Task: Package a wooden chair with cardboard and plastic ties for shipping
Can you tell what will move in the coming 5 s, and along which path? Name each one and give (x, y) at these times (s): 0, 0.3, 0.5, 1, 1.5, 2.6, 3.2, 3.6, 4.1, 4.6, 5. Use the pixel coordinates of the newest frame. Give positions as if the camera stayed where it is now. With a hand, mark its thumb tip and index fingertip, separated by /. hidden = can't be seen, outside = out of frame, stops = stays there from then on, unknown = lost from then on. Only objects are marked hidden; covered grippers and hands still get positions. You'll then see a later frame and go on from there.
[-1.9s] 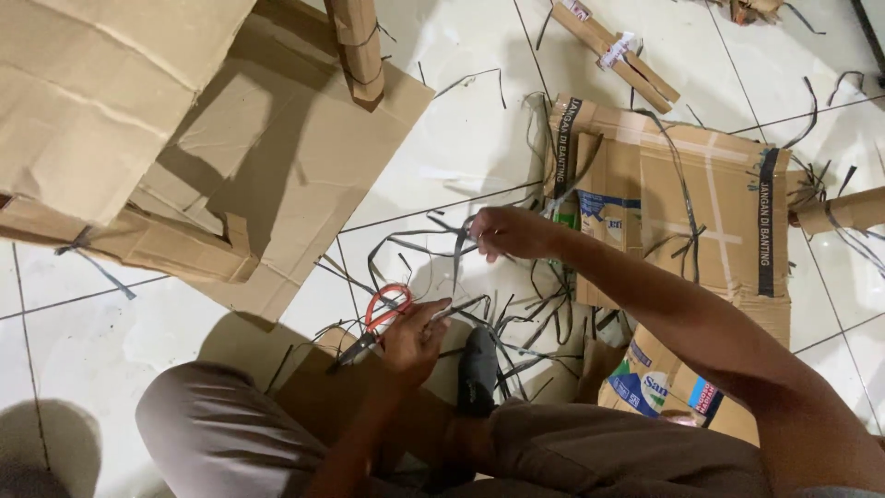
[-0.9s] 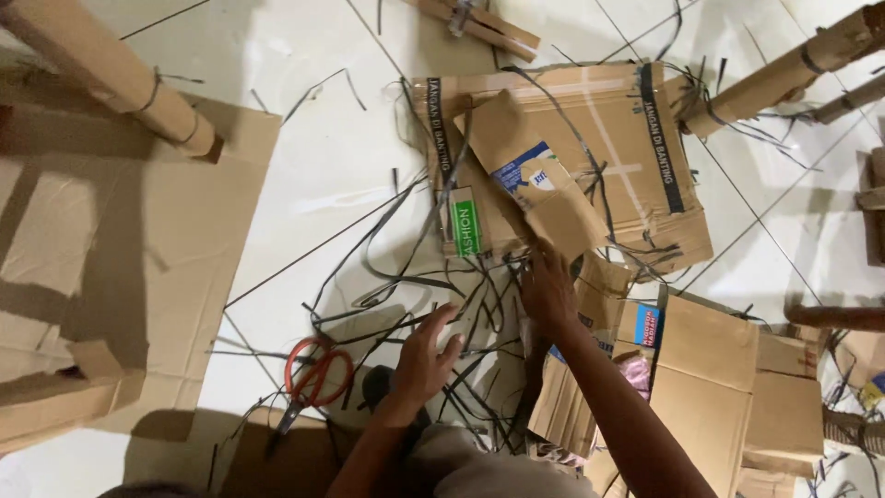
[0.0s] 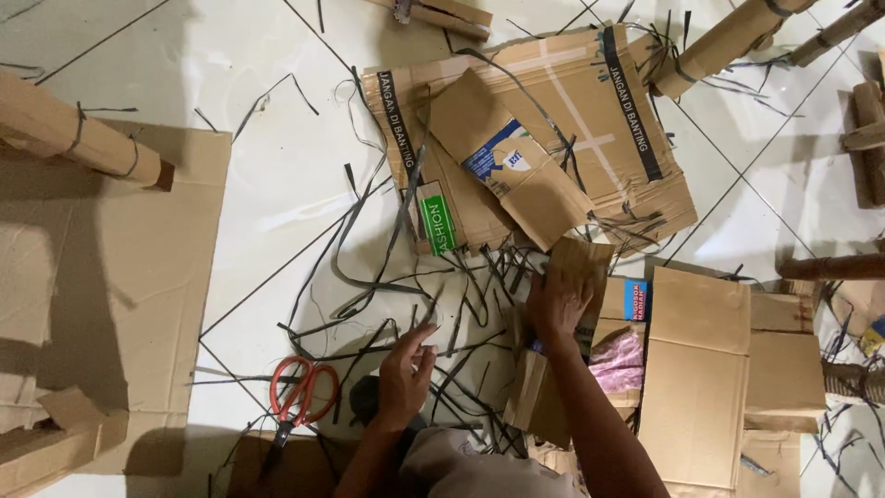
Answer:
cardboard piece with blue and white label: (509, 159) (509, 159) (509, 159) (509, 159) (509, 159) (467, 176) (413, 190) stops
creased cardboard strip with blue-green mountain print: (560, 339) (525, 366) (525, 366) (525, 366) (525, 366) (525, 366) (529, 361) (521, 363) (423, 377) stops
dark grey plastic tie: hidden hidden (402, 331) (359, 360) (364, 354) (362, 363) (390, 349) (414, 340) (402, 350) (91, 363) (71, 385)
left hand: (434, 349)/(433, 327) (444, 348)/(445, 329) (420, 327)/(434, 316) (232, 362)/(240, 348) (247, 367)/(260, 347) (328, 366)/(347, 349) (371, 353)/(377, 335) (392, 342)/(403, 327) (377, 352)/(393, 333) (114, 430)/(129, 400) (214, 381)/(229, 358)
right hand: (536, 275)/(545, 270) (480, 308)/(480, 308) (437, 347)/(426, 321) (484, 295)/(493, 300) (488, 340)/(475, 307) (529, 254)/(531, 252) (542, 286)/(568, 267) (528, 289)/(540, 268) (473, 297)/(475, 286) (401, 346)/(402, 356) (370, 304)/(388, 317)

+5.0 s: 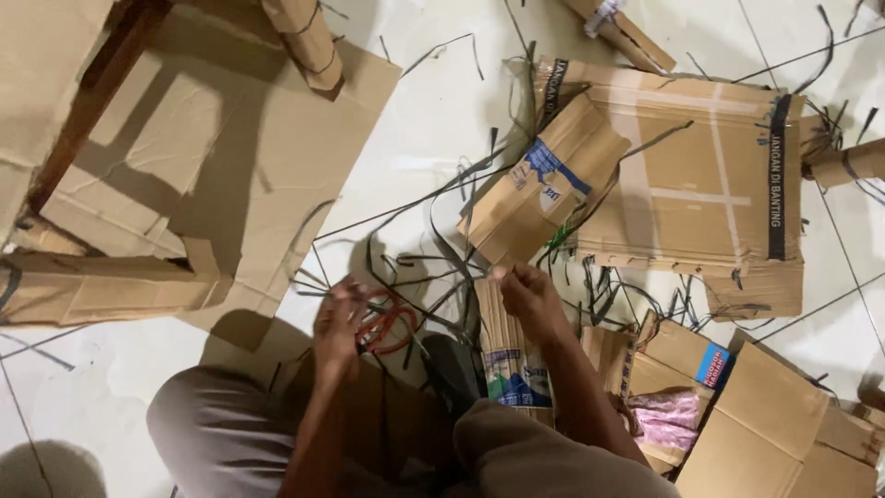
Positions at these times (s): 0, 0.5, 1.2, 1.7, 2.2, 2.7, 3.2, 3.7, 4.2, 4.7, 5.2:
dark grey plastic tie: hidden hidden hidden hidden (517, 220) (474, 186) (423, 274) (422, 319) (429, 293) (432, 293) (422, 218)
dark grey plastic tie: (300, 235) (305, 236) (333, 238) (274, 282) (287, 280) (298, 298) stops
left hand: (345, 289)/(355, 277) (357, 295)/(370, 286) (387, 302)/(404, 298) (370, 300)/(356, 280) (372, 295)/(380, 281) (451, 291)/(474, 300) (345, 250)/(354, 235) (387, 315)/(388, 301) (391, 321)/(390, 309) (395, 317)/(396, 304) (393, 310)/(393, 291)
right hand: (496, 274)/(510, 292) (456, 292)/(441, 276) (490, 254)/(482, 240) (502, 256)/(496, 245) (535, 190)/(538, 196) (491, 222)/(493, 221) (487, 253)/(475, 254) (452, 346)/(454, 327) (463, 244)/(474, 216) (473, 283)/(461, 269) (444, 233)/(441, 237)

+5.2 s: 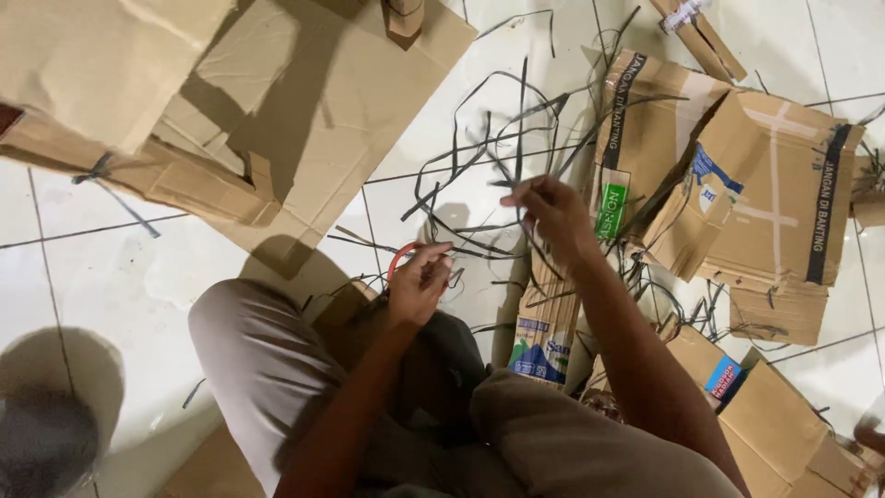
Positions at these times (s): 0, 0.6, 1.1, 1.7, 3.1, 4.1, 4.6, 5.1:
dark grey plastic tie: (501, 177) (441, 224) (407, 235) (316, 251) (300, 103) (295, 227) (283, 230) (293, 196)
left hand: (451, 264)/(453, 247) (420, 235)/(420, 237) (412, 241)/(407, 240) (305, 249)/(307, 253) (245, 151)/(190, 148) (292, 239)/(295, 239) (283, 244)/(285, 247) (207, 243)/(211, 249)
right hand: (520, 194)/(514, 198) (458, 216)/(463, 220) (413, 255)/(415, 253) (339, 277)/(341, 268) (310, 121)/(306, 120) (309, 238)/(307, 237) (310, 242)/(303, 240) (378, 188)/(377, 186)

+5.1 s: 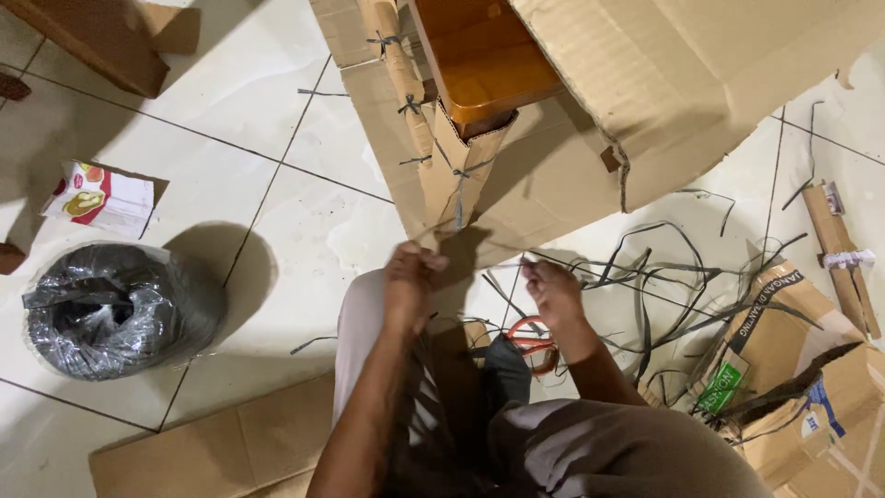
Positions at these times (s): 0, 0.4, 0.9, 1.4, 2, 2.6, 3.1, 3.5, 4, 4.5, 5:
dark grey plastic tie: (484, 242) (359, 223) (476, 255) (542, 198) (524, 207) (527, 199) (529, 200) (526, 201) (488, 220) (459, 223) (457, 220)
left hand: (416, 244)/(417, 251) (370, 240)/(371, 239) (410, 236)/(409, 238) (482, 217)/(430, 174) (484, 207)/(451, 182) (470, 208)/(448, 183) (453, 225)/(442, 159) (416, 202)/(424, 183) (432, 209)/(438, 215) (440, 213)/(443, 220) (443, 215)/(444, 225)
right hand: (539, 267)/(539, 266) (571, 248)/(574, 252) (447, 282)/(446, 279) (590, 235)/(585, 240) (501, 214)/(482, 197) (463, 218)/(459, 190) (478, 222)/(470, 186) (466, 233)/(469, 190) (503, 202)/(493, 190) (477, 226)/(474, 222) (477, 224)/(472, 226)

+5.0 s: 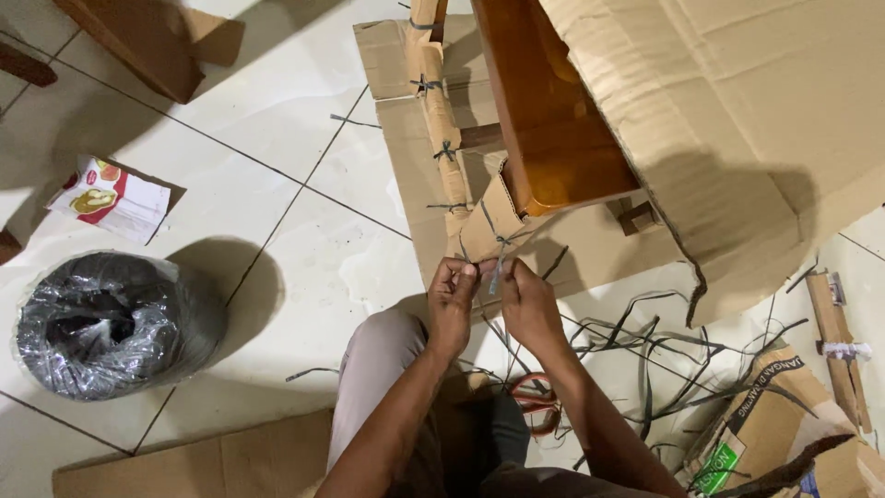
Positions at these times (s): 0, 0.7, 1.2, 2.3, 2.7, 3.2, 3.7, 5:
right hand: (505, 278)/(498, 279) (480, 293)/(489, 287) (475, 293)/(475, 301) (476, 276)/(474, 278) (483, 282)/(477, 274) (482, 291)/(480, 295) (499, 291)/(497, 268) (489, 275)/(489, 271)

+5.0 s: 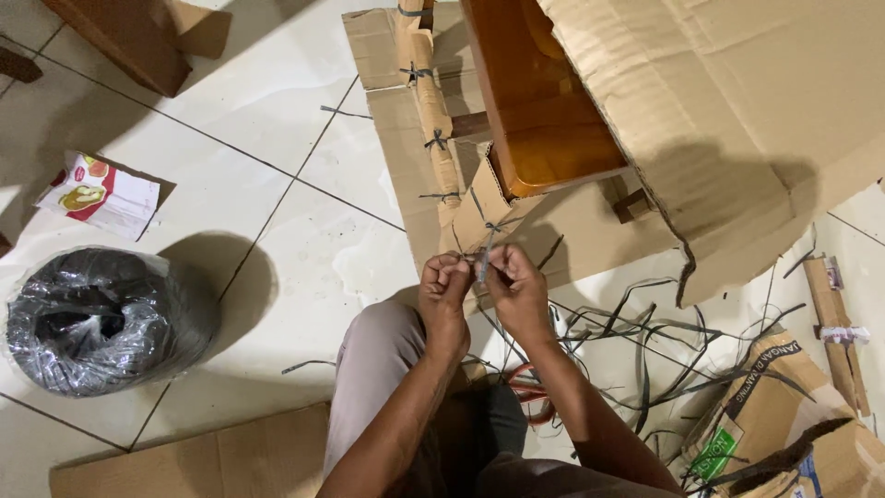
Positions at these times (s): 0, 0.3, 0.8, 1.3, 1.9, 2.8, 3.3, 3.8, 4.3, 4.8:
left hand: (466, 262)/(456, 260) (462, 268)/(452, 264) (457, 269)/(454, 265) (448, 247)/(451, 252) (445, 242)/(447, 247) (439, 234)/(438, 235) (440, 239)/(446, 242) (450, 265)/(457, 269) (460, 271)/(466, 274) (460, 267)/(464, 267)
right hand: (481, 266)/(482, 263) (481, 267)/(475, 266) (465, 268)/(460, 268) (470, 269)/(475, 269) (475, 290)/(472, 277) (477, 280)/(475, 284) (492, 271)/(475, 261) (477, 278)/(471, 263) (481, 273)/(471, 258) (470, 271)/(465, 263)

